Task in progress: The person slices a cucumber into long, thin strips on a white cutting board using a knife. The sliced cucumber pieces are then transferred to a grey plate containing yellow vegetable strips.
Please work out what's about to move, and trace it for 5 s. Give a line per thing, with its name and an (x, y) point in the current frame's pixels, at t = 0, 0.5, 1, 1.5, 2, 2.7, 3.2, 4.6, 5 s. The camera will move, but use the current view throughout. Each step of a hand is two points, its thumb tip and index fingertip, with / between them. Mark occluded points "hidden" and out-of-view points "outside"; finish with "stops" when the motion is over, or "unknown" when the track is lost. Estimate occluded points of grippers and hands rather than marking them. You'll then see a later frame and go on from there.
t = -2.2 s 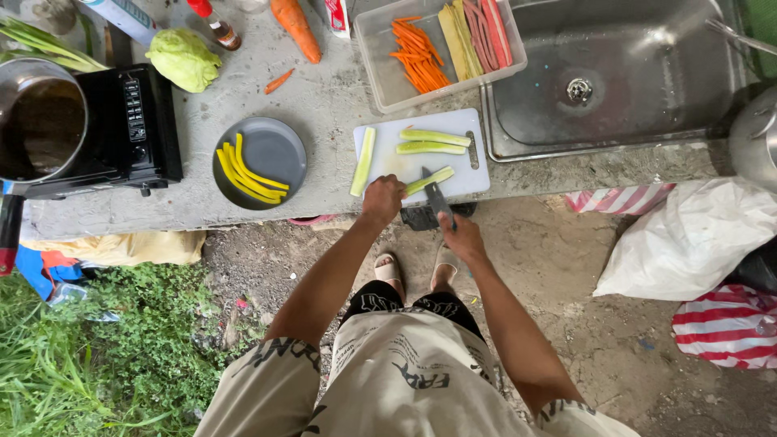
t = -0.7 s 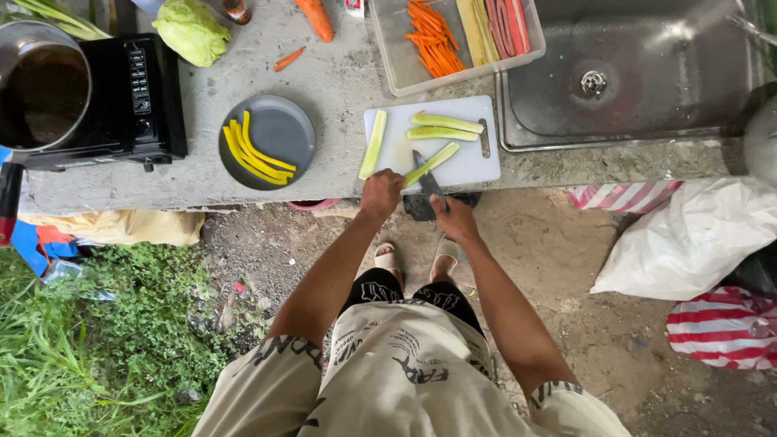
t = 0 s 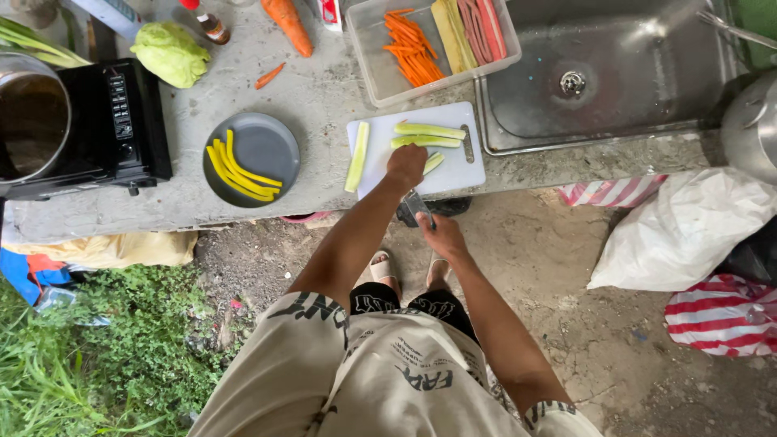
knife with blue handle: (420, 210) (397, 249) (419, 255) (392, 278) (375, 297) (379, 296) (361, 292) (399, 293) (405, 314)
small cucumber end piece: hidden hidden hidden (315, 381) outside hidden hidden outside hidden
left hand: (420, 174)/(419, 160) (421, 178)/(416, 162) (352, 162)/(362, 166) (303, 358)/(312, 362) outside outside outside outside (214, 319)/(223, 312)
right hand: (418, 215)/(426, 224) (395, 257)/(407, 263) (425, 267)/(430, 277) (390, 286)/(410, 300) (373, 302)/(402, 310) (373, 301)/(401, 304) (366, 297)/(393, 298) (386, 299)/(412, 300) (407, 320)/(424, 334)

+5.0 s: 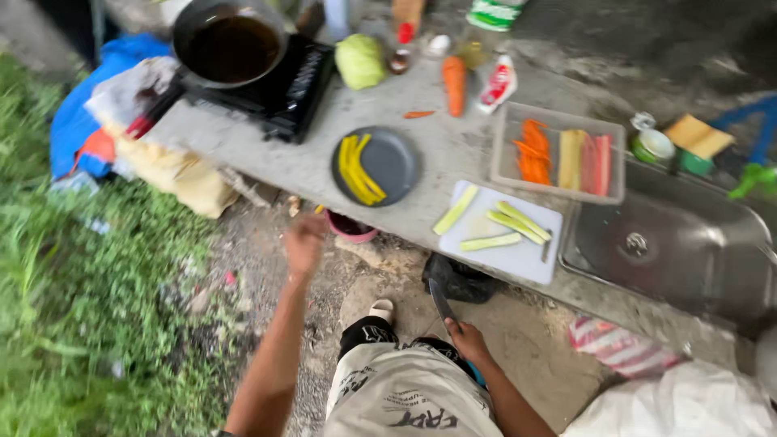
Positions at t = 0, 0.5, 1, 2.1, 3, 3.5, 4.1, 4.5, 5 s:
knife with blue handle: (444, 311) (536, 321) (554, 321) (477, 203) (470, 194) (472, 192) (471, 197) (472, 201) (472, 209)
peeled cucumber spear, cut into thin strips: (455, 210) (455, 210) (455, 210) (463, 195) stops
peeled cucumber spear: (490, 242) (503, 225) (494, 236) stops
left hand: (314, 221)/(321, 220) (502, 231)/(506, 221) (491, 207)/(490, 193) (464, 210)/(466, 174) (465, 206)/(464, 167) stops
right hand: (446, 315)/(452, 337) (534, 330)/(529, 348) (555, 326)/(553, 343) (472, 227)/(484, 215) (466, 216)/(477, 209) (467, 211)/(478, 204) (467, 218)/(478, 212) (468, 223)/(479, 217) (468, 235)/(477, 229)

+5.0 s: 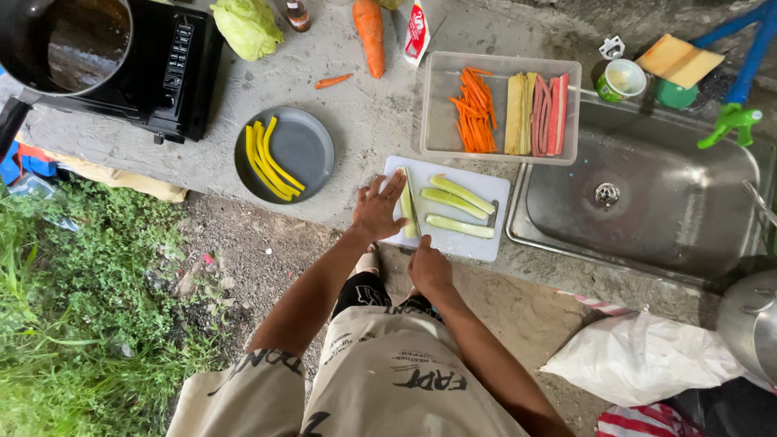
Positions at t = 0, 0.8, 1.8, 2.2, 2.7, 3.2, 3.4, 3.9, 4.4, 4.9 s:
knife with blue handle: (418, 226) (417, 208) (415, 201) (416, 208) (416, 215) (419, 225) (419, 225) (420, 217) (417, 213) (415, 208)
right hand: (414, 258)/(425, 248) (412, 235)/(425, 225) (408, 226)/(421, 216) (411, 234)/(423, 223) (413, 244)/(427, 231) (415, 256)/(427, 246) (415, 259)/(426, 247) (417, 245)/(430, 231) (413, 242)/(425, 228) (409, 231)/(421, 223)

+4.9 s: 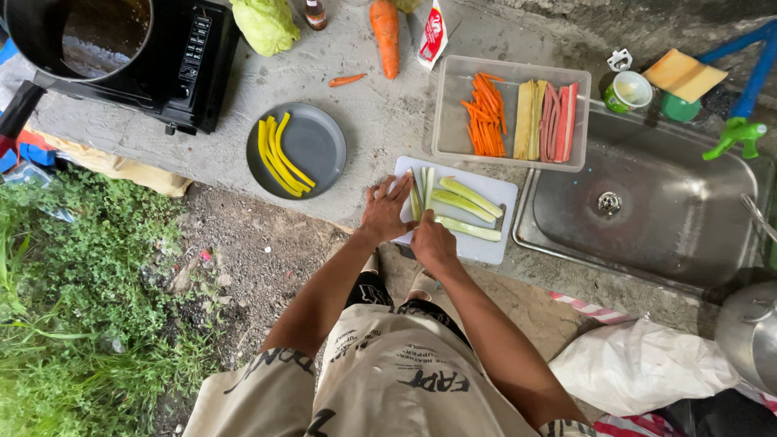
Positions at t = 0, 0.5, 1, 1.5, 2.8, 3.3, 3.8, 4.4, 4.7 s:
knife with blue handle: (422, 208) (422, 204) (421, 205) (423, 214) (426, 226) (426, 236) (427, 245) (422, 209) (452, 220)
left hand: (417, 228)/(410, 180) (414, 225)/(409, 179) (411, 203)/(413, 182) (411, 205)/(412, 183) (414, 215)/(414, 189) (415, 218)/(409, 186) stops
right hand: (416, 231)/(428, 223) (415, 225)/(427, 217) (414, 231)/(427, 220) (416, 246)/(431, 228) (419, 256)/(432, 239) (420, 257)/(432, 246) (427, 277)/(437, 266) (416, 233)/(430, 221) (449, 242)/(461, 238)

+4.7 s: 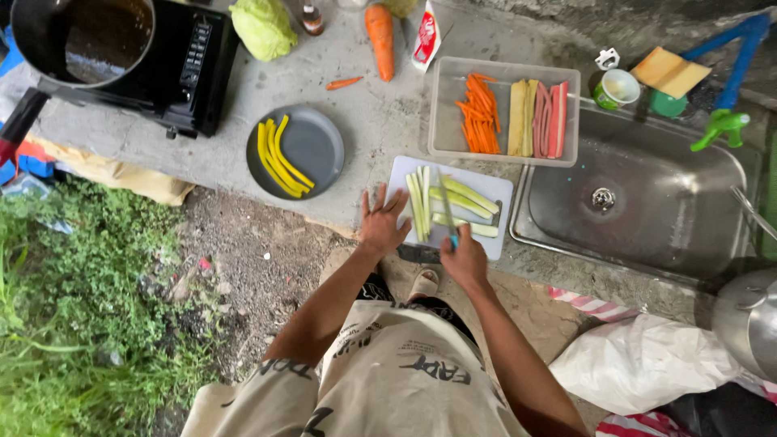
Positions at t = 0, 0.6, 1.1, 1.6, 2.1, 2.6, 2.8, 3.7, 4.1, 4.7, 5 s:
knife with blue handle: (449, 221) outside outside outside outside (575, 229) (459, 217) (427, 203) (422, 196) stops
green plastic tap handle: (725, 123) (725, 123) (740, 131) (742, 116) stops
left hand: (408, 223)/(407, 192) (577, 234)/(591, 222) (686, 199)/(694, 182) (707, 167)/(702, 165) (698, 230)/(690, 204) (498, 213)/(503, 209) (411, 190)/(411, 189) (409, 175)/(407, 177) (409, 177)/(406, 177) (410, 178)/(406, 178) (413, 186)/(409, 185)
right hand: (447, 242)/(458, 238) (760, 162)/outside outside outside outside (564, 258)/(568, 251) (464, 248)/(474, 234) (427, 229)/(436, 218) (422, 223)/(432, 212) stops

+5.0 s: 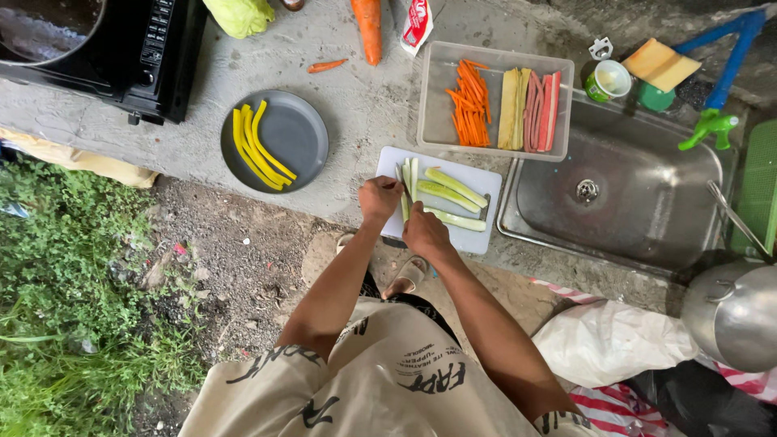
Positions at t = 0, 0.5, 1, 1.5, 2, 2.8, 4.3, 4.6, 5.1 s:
knife with blue handle: (409, 199) (414, 205) (415, 208) (415, 214) (417, 222) (419, 224) (421, 231) stops
left hand: (399, 185)/(395, 183) (401, 186)/(396, 184) (401, 188)/(397, 187) (405, 196)/(399, 195) (405, 197)/(401, 195) (407, 206)/(401, 205) (408, 222)/(409, 222) (411, 222)/(410, 221) (391, 175)/(401, 170)
right hand: (408, 225)/(419, 215) (412, 235)/(423, 223) (412, 238)/(423, 224) (411, 240)/(424, 225) (413, 249)/(425, 237) (418, 250)/(430, 237) (420, 256)/(428, 244) stops

